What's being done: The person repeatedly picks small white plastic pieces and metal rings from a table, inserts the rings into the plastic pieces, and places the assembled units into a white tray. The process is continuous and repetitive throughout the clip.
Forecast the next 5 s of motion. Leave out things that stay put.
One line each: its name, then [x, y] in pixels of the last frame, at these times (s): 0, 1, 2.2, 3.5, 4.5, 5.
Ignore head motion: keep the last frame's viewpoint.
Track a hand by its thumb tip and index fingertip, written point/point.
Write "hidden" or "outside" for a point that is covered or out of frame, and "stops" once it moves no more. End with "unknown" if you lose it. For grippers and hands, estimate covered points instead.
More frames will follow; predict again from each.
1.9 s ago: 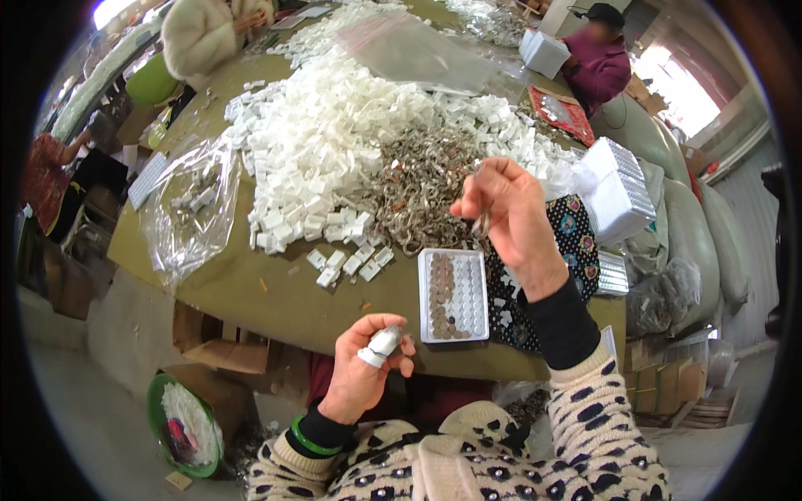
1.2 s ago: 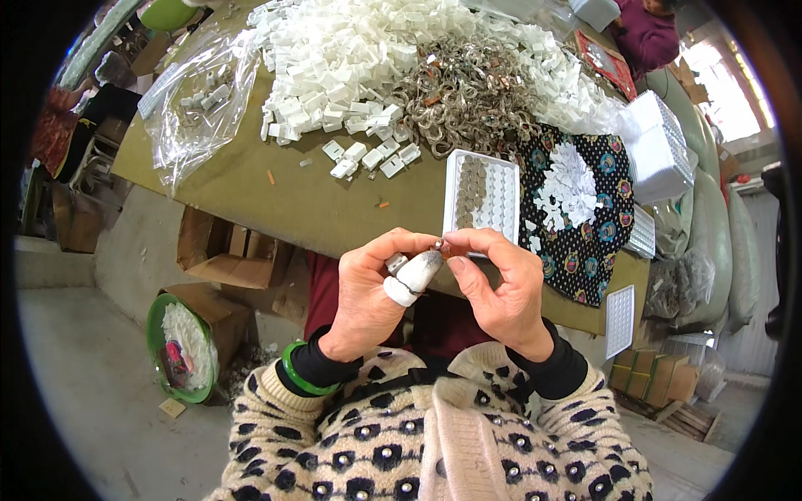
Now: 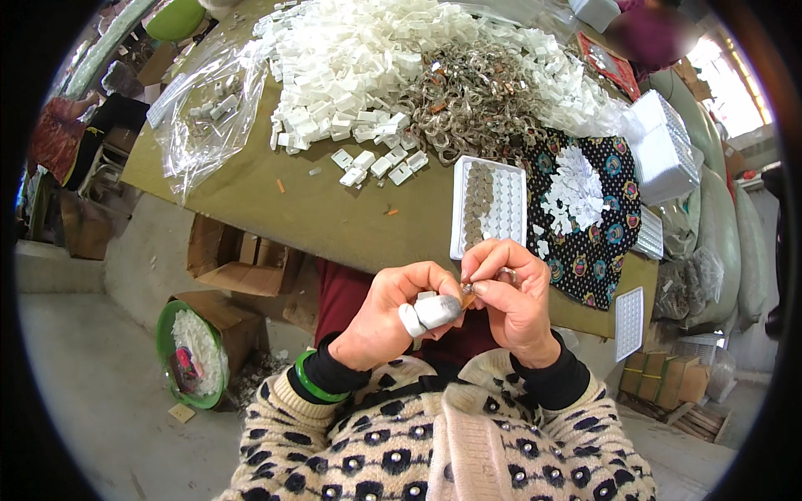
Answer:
white hinged plastic battery case: hidden [428, 173] [441, 242] [440, 245] [422, 250] [455, 293]
coiled wire light string: [482, 282] [495, 262] [489, 276] [484, 278] [456, 307] [452, 321]
left hand: [451, 300]/[451, 301] [426, 174]/[418, 166] [437, 269]/[447, 236] [445, 267]/[439, 251] [411, 258]/[418, 237] [452, 312]/[453, 294]
right hand: [476, 285]/[482, 283] [483, 261]/[483, 252] [478, 273]/[481, 263] [472, 270]/[480, 263] [449, 277]/[449, 284] [448, 302]/[449, 288]

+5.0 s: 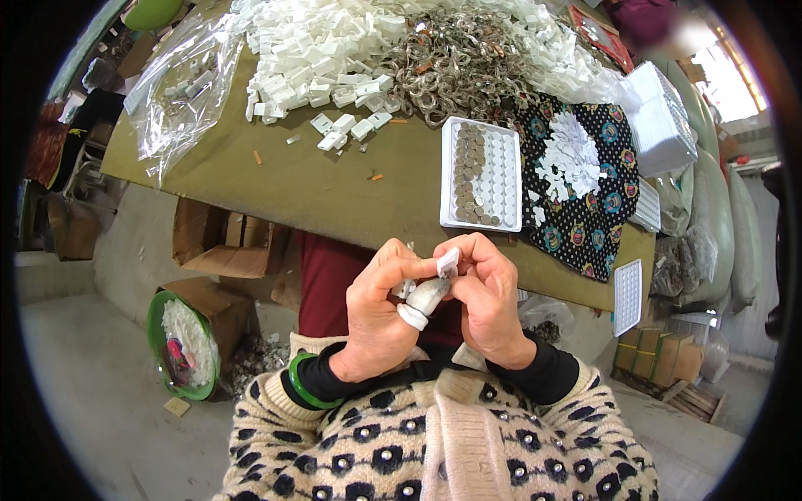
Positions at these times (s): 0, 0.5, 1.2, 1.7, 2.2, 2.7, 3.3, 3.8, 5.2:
white hinged plastic battery case: [447, 263] [439, 253] [445, 246] [463, 233] [461, 222] [465, 228] [448, 239] [459, 220] [467, 238]
silver button battery: hidden hidden hidden [484, 222] [468, 229] [468, 248] hidden hidden hidden
left hand: [444, 283]/[444, 263] [433, 274]/[436, 254] [446, 257]/[442, 247] [451, 254]/[453, 224] [459, 249]/[454, 221] [462, 259]/[457, 230] [443, 251]/[446, 239] [434, 236]/[451, 212] [440, 245]/[448, 228]
right hand: [440, 273]/[440, 257] [481, 204]/[486, 193] [489, 201]/[489, 193] [500, 227]/[498, 217] [479, 250]/[472, 228] [478, 249]/[483, 234] [488, 221]/[487, 204] [486, 222]/[492, 212] [483, 224]/[477, 202]

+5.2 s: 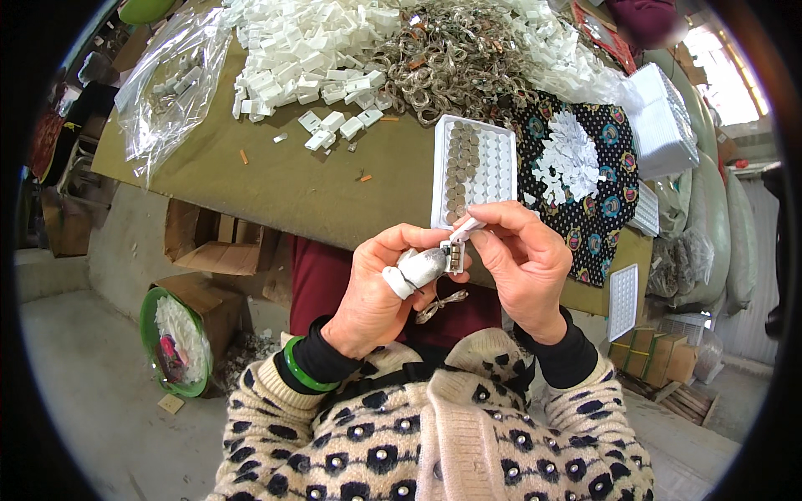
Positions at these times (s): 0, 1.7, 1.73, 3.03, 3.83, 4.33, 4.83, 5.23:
white hinged plastic battery case: [459, 244] [441, 251] [441, 251] [449, 255] [451, 253] [462, 260] stops
coiled wire light string: [441, 304] [455, 282] [455, 283] [458, 275] [454, 281] [468, 282] [478, 279] hidden
small white pull tab: hidden hidden hidden hidden [562, 203] [516, 243] [478, 259] [473, 258]
left hand: [430, 252]/[439, 233] [417, 250]/[436, 225] [416, 250]/[436, 224] [435, 251]/[447, 231] [433, 250]/[448, 226] [444, 257]/[460, 233] [441, 255]/[458, 239] [436, 254]/[453, 237]
right hand: [476, 230]/[470, 208] [689, 453]/[671, 477] [690, 447]/[675, 470] [525, 221]/[526, 212] [568, 206]/[561, 201] [525, 240]/[521, 230] [480, 259]/[488, 254] [479, 258]/[483, 254]

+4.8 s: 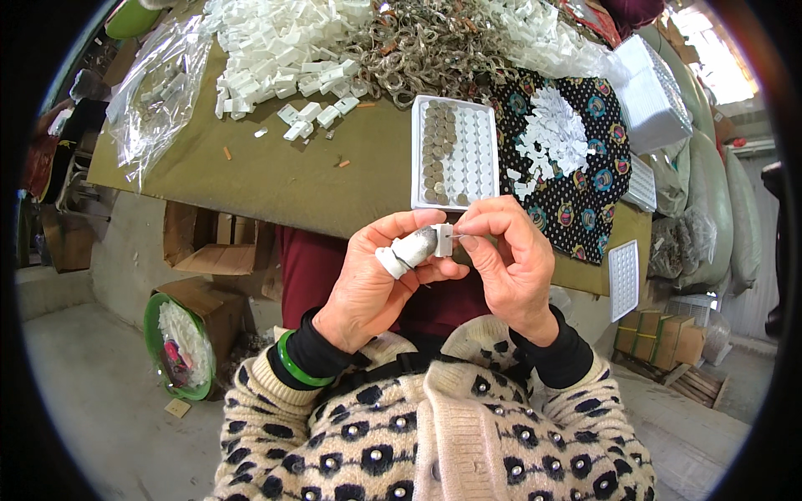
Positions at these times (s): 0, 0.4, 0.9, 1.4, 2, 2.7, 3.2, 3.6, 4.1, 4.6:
white hinged plastic battery case: [442, 240] [440, 241] [438, 242] [435, 243] [344, 202] [304, 125] hidden hidden hidden hidden
coiled wire light string: [461, 257] hidden hidden hidden [341, 264] hidden hidden hidden hidden hidden
white hinged plastic battery case: hidden hidden hidden hidden hidden hidden [305, 133] [346, 103] [354, 90] [334, 107]
small white pull tab: [460, 237] [454, 235] [447, 238] [443, 237] hidden hidden hidden hidden hidden hidden
left hand: [420, 234]/[439, 217] [415, 233]/[434, 216] [414, 233]/[432, 218] [417, 237]/[428, 223] [328, 188]/[341, 172] [299, 130]/[296, 111] [303, 134]/[304, 123] [324, 112]/[313, 92] [365, 104]/[367, 85] [354, 114]/[347, 111]
right hand: [462, 236]/[470, 230] [461, 235]/[465, 230] [457, 237]/[460, 232] [455, 240]/[458, 233] [409, 197]/[407, 186] [374, 162]/[376, 155] [359, 142]/[354, 125] [363, 104]/[359, 91] [371, 88]/[366, 102] [482, 1]/outside

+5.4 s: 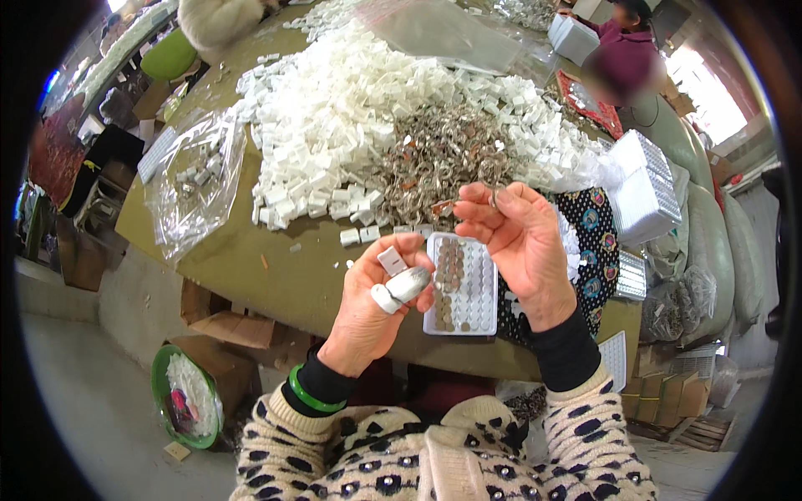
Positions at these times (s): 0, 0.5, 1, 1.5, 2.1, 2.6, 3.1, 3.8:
white hinged plastic battery case: [392, 262] [395, 306] [400, 326] [397, 323] [407, 329] [405, 335] [410, 323] [443, 327]
coiled wire light string: [482, 200] [443, 293] [476, 320] [480, 329] [473, 330] [471, 338] [447, 330] [458, 323]
left hand: [418, 271]/[419, 237] [437, 310]/[436, 283] [444, 327]/[442, 308] [423, 328]/[430, 323] [421, 332]/[435, 335] [427, 343]/[431, 345] [424, 331]/[431, 321] [435, 344]/[450, 325]
right hand: [508, 191]/[504, 202] [471, 298]/[479, 273] [463, 317]/[462, 305] [456, 322]/[456, 316] [455, 335]/[456, 332] [455, 338]/[459, 331] [456, 337]/[454, 332] [462, 323]/[462, 316]

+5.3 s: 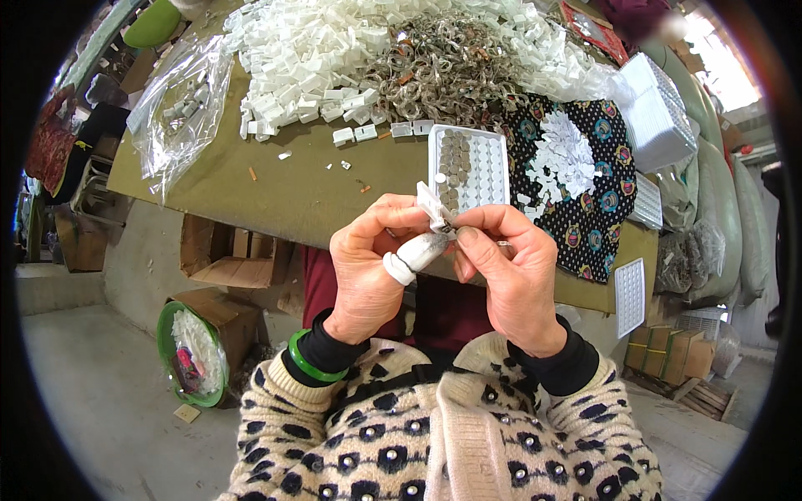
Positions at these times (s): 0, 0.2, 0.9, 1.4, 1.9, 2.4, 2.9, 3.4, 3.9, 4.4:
white hinged plastic battery case: [432, 208] [429, 209] [422, 214] [410, 215] [421, 233] [416, 247] [410, 243] [410, 240] [434, 230] [445, 230]
coiled wire light string: [461, 233] [481, 252] [478, 246] [459, 246] [448, 247] [442, 266] [437, 283] [407, 300] hidden hidden
silver button battery: hidden hidden hidden hidden hidden hidden [476, 226] [465, 219] [440, 242] hidden
left hand: [435, 247]/[425, 219] [434, 245]/[423, 218] [415, 227]/[419, 207] [404, 227]/[406, 197] [420, 257]/[414, 229] [414, 269]/[413, 244] [409, 257]/[415, 245] [414, 252]/[416, 237] [434, 260]/[432, 225] [440, 270]/[436, 234]
right hand: [463, 230]/[455, 224] [456, 241]/[455, 233] [461, 238]/[460, 226] [444, 247]/[447, 234] [435, 260]/[427, 236] [467, 259]/[461, 242] [482, 229]/[484, 218] [471, 226]/[473, 218] [455, 250]/[448, 234] [451, 272]/[447, 244]

